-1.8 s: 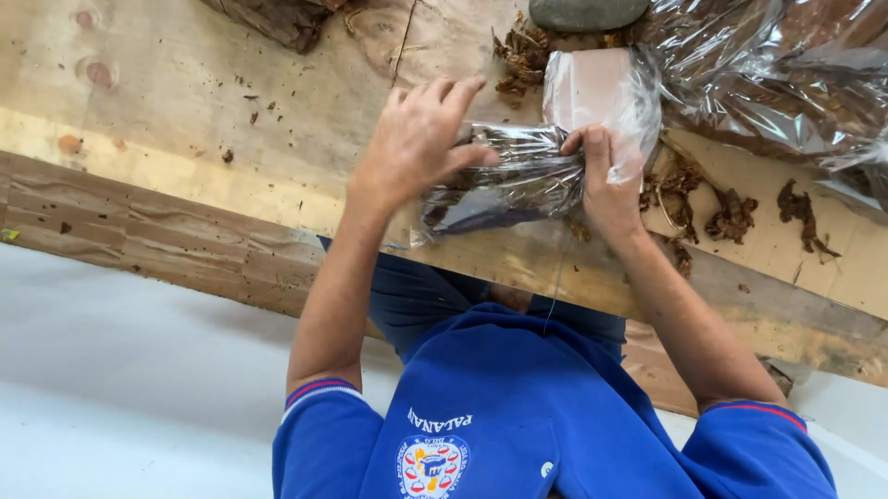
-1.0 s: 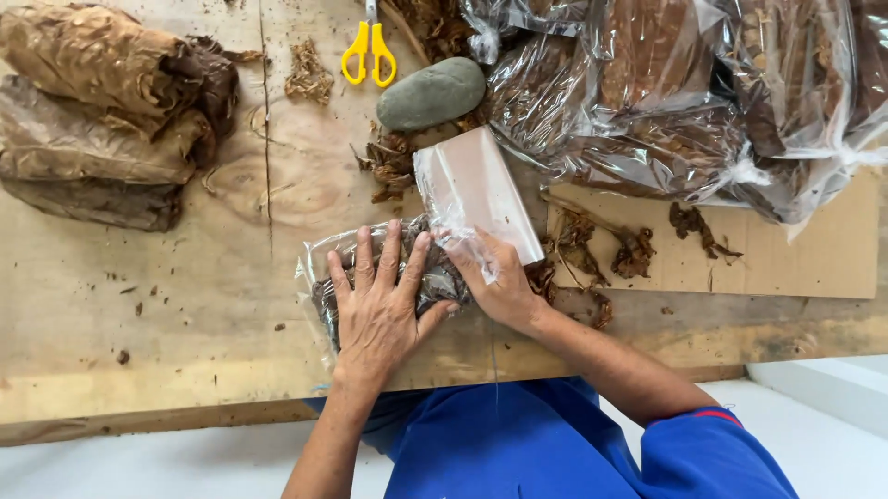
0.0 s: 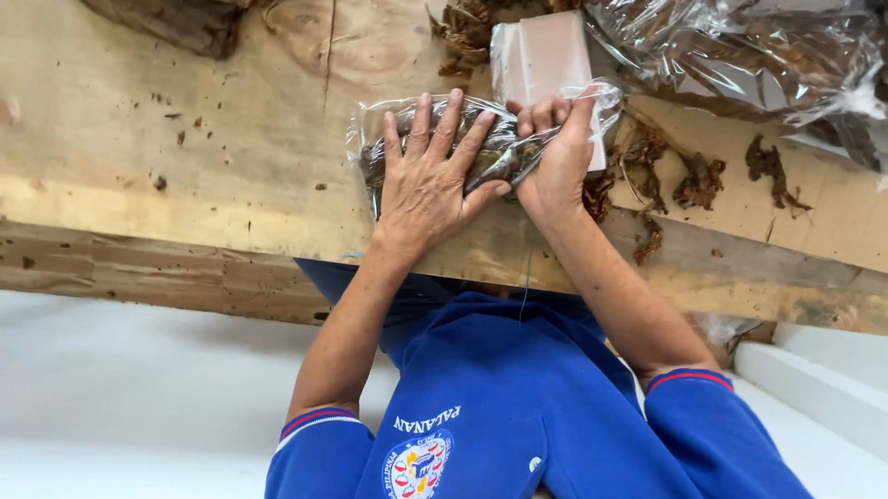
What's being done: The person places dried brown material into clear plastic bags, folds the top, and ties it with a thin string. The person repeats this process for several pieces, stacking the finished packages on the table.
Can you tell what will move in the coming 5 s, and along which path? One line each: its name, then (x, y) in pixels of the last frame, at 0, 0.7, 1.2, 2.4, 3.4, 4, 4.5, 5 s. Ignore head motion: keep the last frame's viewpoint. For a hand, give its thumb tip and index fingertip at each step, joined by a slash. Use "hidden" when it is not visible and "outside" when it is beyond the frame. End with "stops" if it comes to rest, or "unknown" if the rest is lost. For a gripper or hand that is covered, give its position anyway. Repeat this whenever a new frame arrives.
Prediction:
clear plastic bag filled with dried brown leaves: (447, 150) (449, 149) (457, 155) (442, 302) (468, 373) (467, 229) (399, 150) (408, 137)
left hand: (510, 187)/(491, 111) (517, 202)/(490, 111) (517, 216)/(493, 110) (613, 236)/(577, 198) (523, 245)/(535, 228) (487, 191)/(502, 158) (492, 185)/(484, 171) (448, 174)/(449, 167)
right hand: (597, 89)/(561, 116) (605, 166)/(611, 90) (480, 143)/(513, 118) (471, 276)/(467, 253) (587, 296)/(541, 300) (512, 150)/(498, 124) (503, 147)/(500, 129) (470, 167)/(473, 152)

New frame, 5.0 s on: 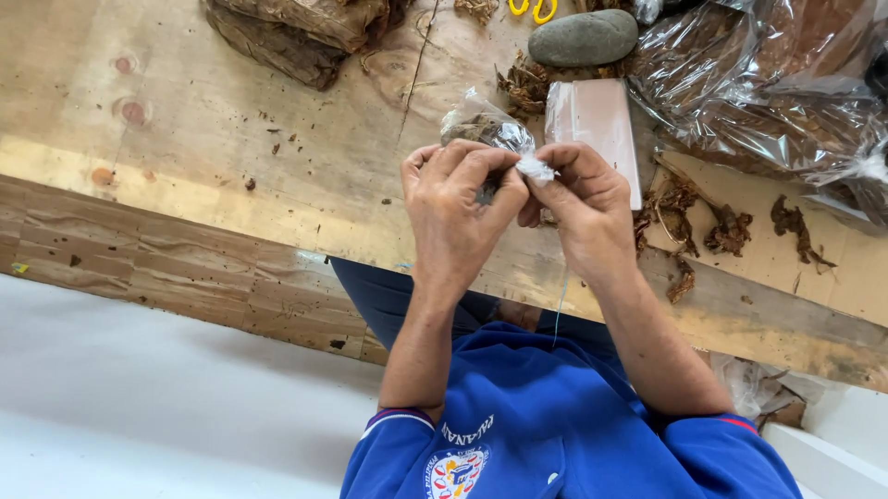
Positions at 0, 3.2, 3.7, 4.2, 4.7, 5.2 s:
clear plastic bag filled with dried brown leaves: (486, 139) outside outside outside stops
left hand: (517, 170)/(521, 162) outside unknown

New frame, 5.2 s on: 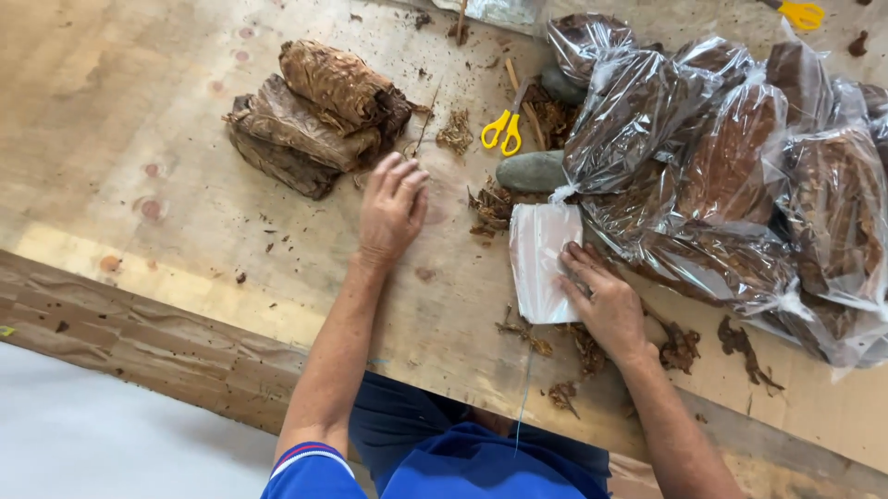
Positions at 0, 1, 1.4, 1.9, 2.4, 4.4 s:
empty clear plastic bag: (545, 263) (545, 263) (548, 260) (646, 250) (660, 244) (783, 303)
empty clear plastic bag: hidden hidden hidden (633, 256) (649, 255) (609, 276)
left hand: (425, 187)/(427, 172) (458, 196)/(462, 190) (457, 201)/(465, 194) (496, 224)/(499, 207) (575, 229)/(573, 231) (534, 208)/(513, 170)
right hand: (557, 284)/(559, 258) (544, 300)/(545, 284) (557, 288)/(563, 290) (684, 266)/(691, 267) (698, 289)/(747, 276) (692, 338)/(799, 307)

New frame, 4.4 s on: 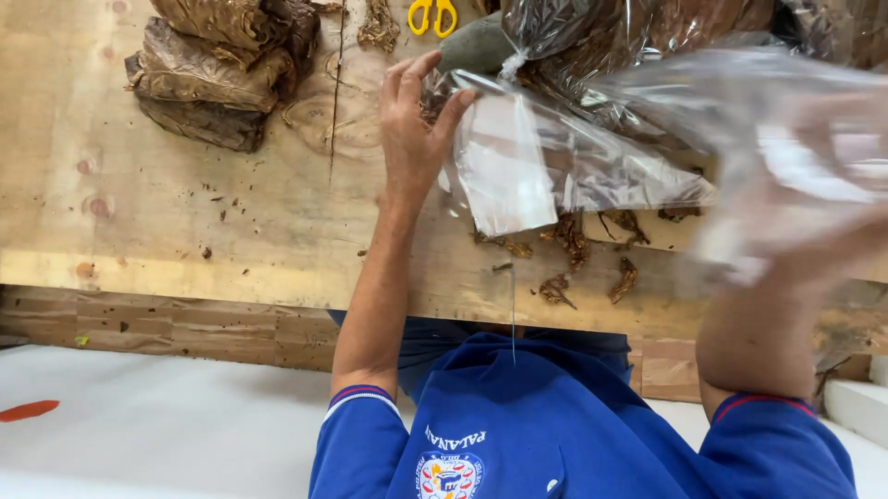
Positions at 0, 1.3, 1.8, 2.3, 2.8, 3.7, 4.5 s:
empty clear plastic bag: (763, 139) outside (566, 37) (414, 70) (413, 117) (395, 133) (383, 126)
empty clear plastic bag: (576, 155) (553, 167) stops
left hand: (471, 97)/(439, 57) (566, 218)/(491, 82) (377, 121)/(370, 104) (351, 51)/(366, 83) (387, 89)/(373, 66) (353, 95)/(361, 82) (316, 105)/(320, 94)
right hand: (665, 208)/(789, 138) outside outside outside (397, 67)/(397, 52) (389, 96)/(391, 72) (386, 54)/(384, 40)

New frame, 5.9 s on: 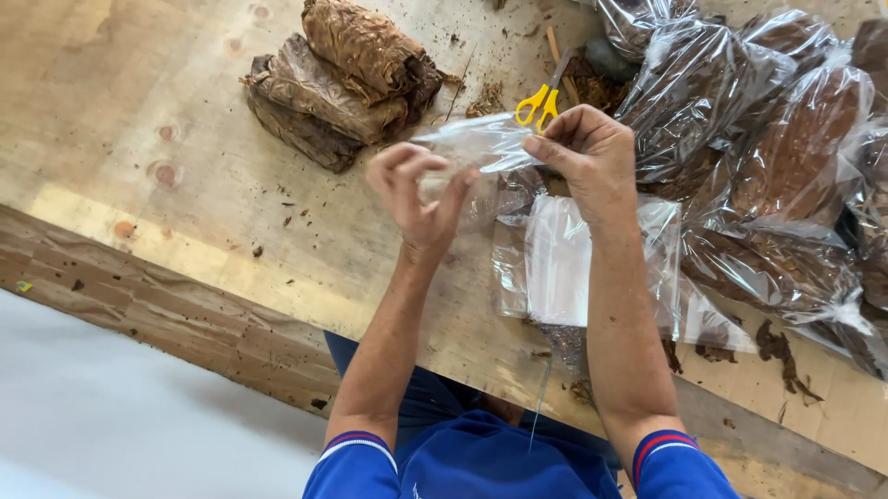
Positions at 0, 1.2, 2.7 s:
empty clear plastic bag: (481, 152) (478, 162) (502, 138)
left hand: (469, 171)/(441, 162) (477, 155)/(475, 156) (443, 142)/(447, 145)
right hand: (518, 143)/(543, 133) (505, 198)/(519, 177) (544, 112)/(546, 131)

